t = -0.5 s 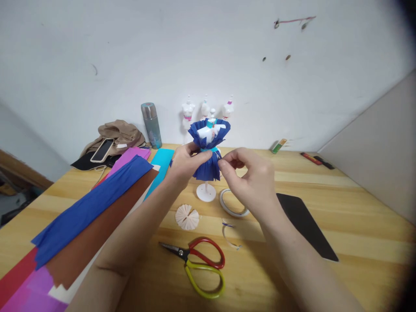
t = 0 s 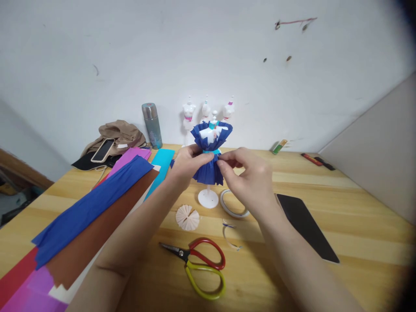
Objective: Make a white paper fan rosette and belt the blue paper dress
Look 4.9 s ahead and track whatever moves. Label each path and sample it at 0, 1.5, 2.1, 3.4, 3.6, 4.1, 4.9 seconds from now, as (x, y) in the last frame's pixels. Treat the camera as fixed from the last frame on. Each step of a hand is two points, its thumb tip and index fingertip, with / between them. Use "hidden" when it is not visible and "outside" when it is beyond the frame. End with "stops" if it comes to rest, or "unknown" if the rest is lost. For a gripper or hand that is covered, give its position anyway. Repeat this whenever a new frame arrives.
right hand: (221, 160)/(219, 164) (218, 166)/(221, 173) (221, 165)/(224, 174) (217, 161)/(225, 170) stops

